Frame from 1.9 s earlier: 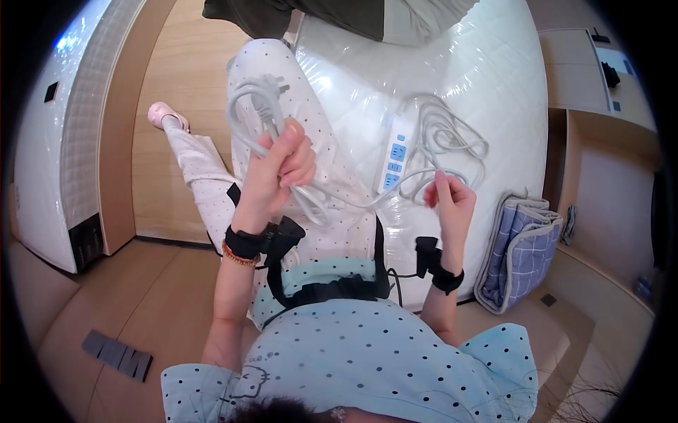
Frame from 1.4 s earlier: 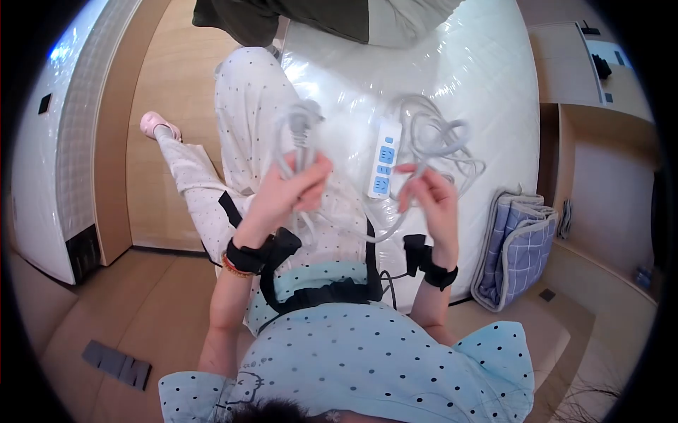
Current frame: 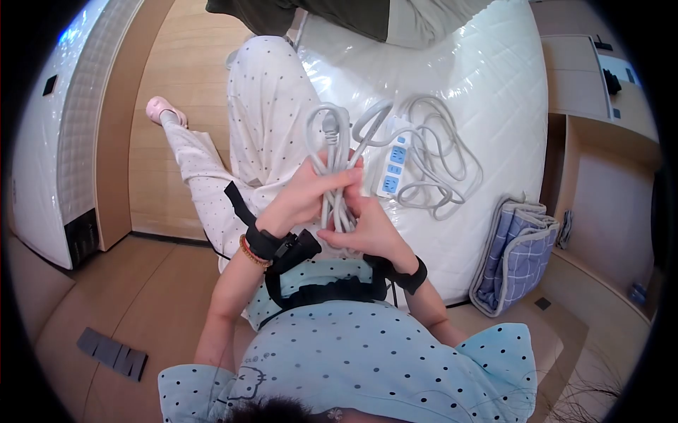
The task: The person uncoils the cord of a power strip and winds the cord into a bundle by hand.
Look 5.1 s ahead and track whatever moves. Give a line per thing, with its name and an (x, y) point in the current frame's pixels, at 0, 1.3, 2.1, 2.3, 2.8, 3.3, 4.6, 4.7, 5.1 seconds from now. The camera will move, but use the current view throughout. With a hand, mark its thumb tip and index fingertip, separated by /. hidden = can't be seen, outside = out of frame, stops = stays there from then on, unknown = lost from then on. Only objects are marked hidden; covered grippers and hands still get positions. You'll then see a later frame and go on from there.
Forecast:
power strip's long grey cord with plug: (336, 174) (337, 187) (288, 154) (285, 165) (294, 164) (296, 166) (310, 153) (313, 155) (320, 159)
left hand: (357, 164)/(356, 167) (358, 211)/(357, 199) (309, 141)/(300, 152) (293, 168)/(279, 173) (307, 166)/(292, 176) (315, 154)/(323, 147) (320, 149)/(336, 139) (325, 150)/(339, 140) (342, 156)/(329, 157)
right hand: (324, 241)/(326, 203) (419, 165)/(418, 159) (356, 231)/(356, 231) (354, 213)/(353, 215) (359, 193)/(357, 190) (380, 181)/(370, 173) (320, 208)/(331, 174) (324, 207)/(332, 183) (326, 213)/(330, 195)

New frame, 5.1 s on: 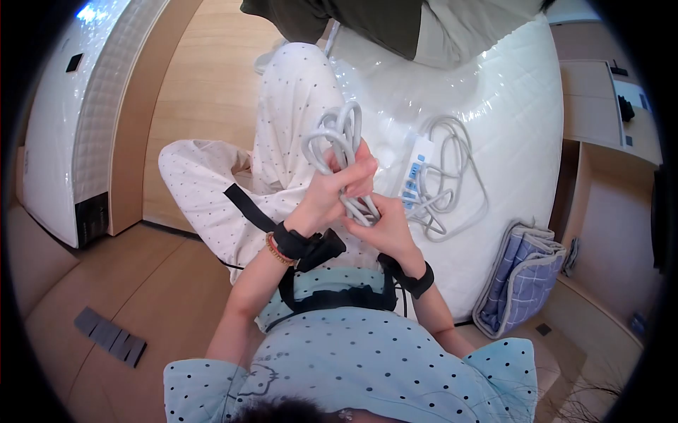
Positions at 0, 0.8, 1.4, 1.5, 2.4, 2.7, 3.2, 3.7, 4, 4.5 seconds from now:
power strip's long grey cord with plug: (346, 169) (338, 172) (368, 184) (371, 182) (315, 148) (351, 170) (369, 194) (308, 150) (354, 175) (365, 188)
left hand: (370, 168)/(357, 168) (370, 185)/(348, 177) (390, 208)/(379, 195) (391, 204)/(375, 194) (341, 136)/(339, 137) (374, 153)/(375, 160) (390, 198)/(390, 187) (329, 162)/(327, 147) (378, 200)/(389, 173) (383, 190)/(395, 177)
right hand: (347, 222)/(352, 205) (407, 197)/(411, 182) (412, 207)/(408, 199) (407, 219)/(402, 205) (428, 213)/(437, 215) (399, 229)/(410, 225) (407, 219)/(405, 201) (441, 239)/(442, 230) (450, 222)/(450, 208) (429, 182)/(429, 164)

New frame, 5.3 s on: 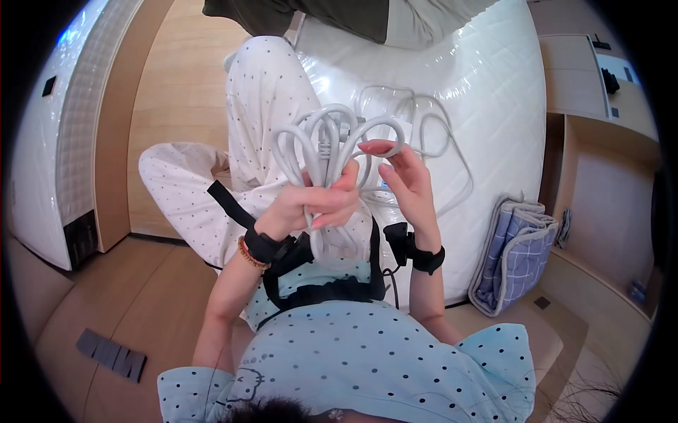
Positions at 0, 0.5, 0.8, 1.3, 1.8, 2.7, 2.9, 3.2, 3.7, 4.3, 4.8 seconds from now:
power strip's long grey cord with plug: (326, 182) (319, 183) (309, 164) (313, 160) (332, 158) (410, 181) (409, 181) (418, 174) (378, 179) (369, 175) (345, 182)
left hand: (344, 199)/(332, 193) (328, 218)/(320, 203) (332, 164)/(322, 162) (337, 158)/(330, 154) (353, 147)/(348, 146) (325, 165)/(316, 171) (340, 146)/(345, 155) (357, 176)/(362, 172) (374, 178)/(398, 147) (363, 175)/(346, 148) (367, 195)/(370, 165)
right hand: (381, 165)/(376, 144) (363, 174)/(361, 172) (371, 175)/(370, 170) (382, 179)/(379, 173) (350, 209)/(353, 154) (402, 190)/(396, 188) (392, 200)/(396, 200) (404, 164)/(405, 162) (359, 187)/(361, 166) (347, 193)/(349, 172) (335, 216)/(330, 182)

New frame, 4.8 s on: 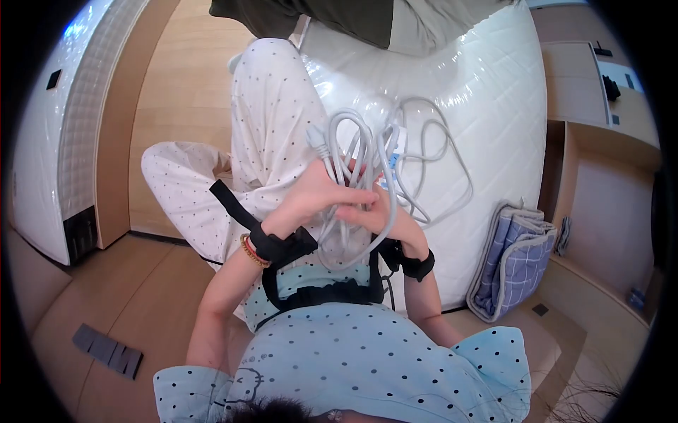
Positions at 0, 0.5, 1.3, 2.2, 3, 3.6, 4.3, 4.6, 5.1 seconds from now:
power strip's long grey cord with plug: (347, 185) (334, 171) (297, 164) (321, 167) (328, 169) (322, 170) (299, 167) (322, 175) (333, 173)
left hand: (368, 198)/(372, 169) (355, 171)/(354, 157) (302, 170)/(306, 158) (342, 168)/(347, 142) (351, 181)/(346, 149) (340, 175)/(347, 162) (315, 139)/(312, 145) (343, 155)/(348, 148) (363, 172)/(360, 155)
right hand: (336, 219)/(332, 186) (403, 188)/(400, 174) (456, 181)/(471, 167) (353, 201)/(345, 181) (321, 221)/(336, 177) (332, 233)/(331, 207) (409, 200)/(398, 219) (398, 200)/(388, 214) (339, 222)/(352, 230)

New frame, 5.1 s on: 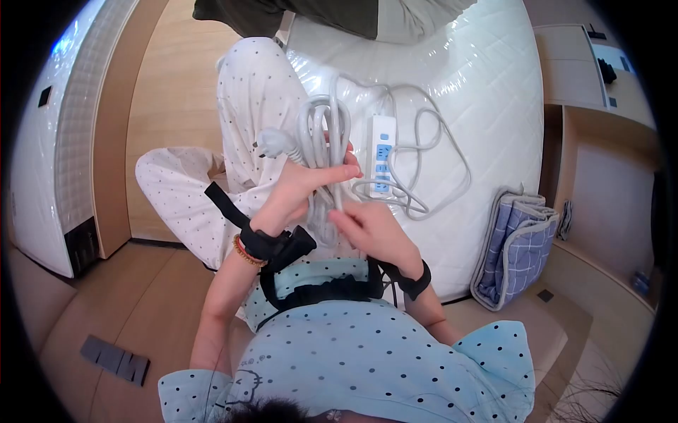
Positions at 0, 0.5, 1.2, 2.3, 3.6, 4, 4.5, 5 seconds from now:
power strip's long grey cord with plug: (323, 169) (335, 182) (301, 160) (268, 155) (235, 149) (236, 154) (307, 147) (350, 175)
left hand: (353, 167)/(350, 149) (355, 203)/(358, 191) (329, 172)/(324, 160) (269, 158)/(277, 119) (213, 149)/(218, 102) (211, 150)/(215, 107) (336, 147)/(324, 116) (362, 216)/(355, 157)
right hand: (332, 219)/(346, 226) (402, 157)/(412, 138) (357, 195)/(348, 184) (390, 187)/(385, 214) (437, 205)/(434, 204) (377, 191)/(372, 197) (379, 214)/(373, 204) (374, 205)/(395, 193)

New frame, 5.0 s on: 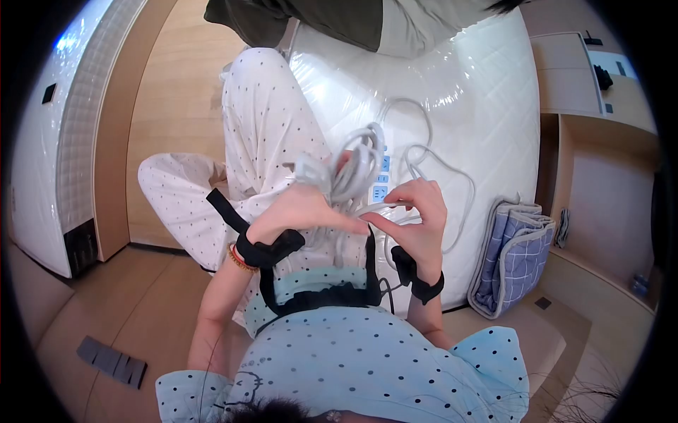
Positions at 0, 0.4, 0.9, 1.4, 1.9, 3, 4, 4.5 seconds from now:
power strip's long grey cord with plug: (350, 185) (327, 182) (341, 186) (334, 180) (324, 173) (270, 156) (281, 172) (294, 181)
left hand: (361, 224)/(355, 168) (351, 202)/(357, 157) (360, 209)/(367, 188) (350, 212)/(362, 174) (337, 193)/(349, 142) (271, 158)/(273, 106) (288, 172)/(293, 158) (296, 167)/(314, 154)
right hand: (372, 213)/(393, 202) (399, 189)/(404, 169) (407, 166)/(399, 159) (370, 178)/(361, 158) (346, 205)/(351, 209) (401, 208)/(417, 176) (376, 183)/(377, 171) (394, 180)/(385, 172)

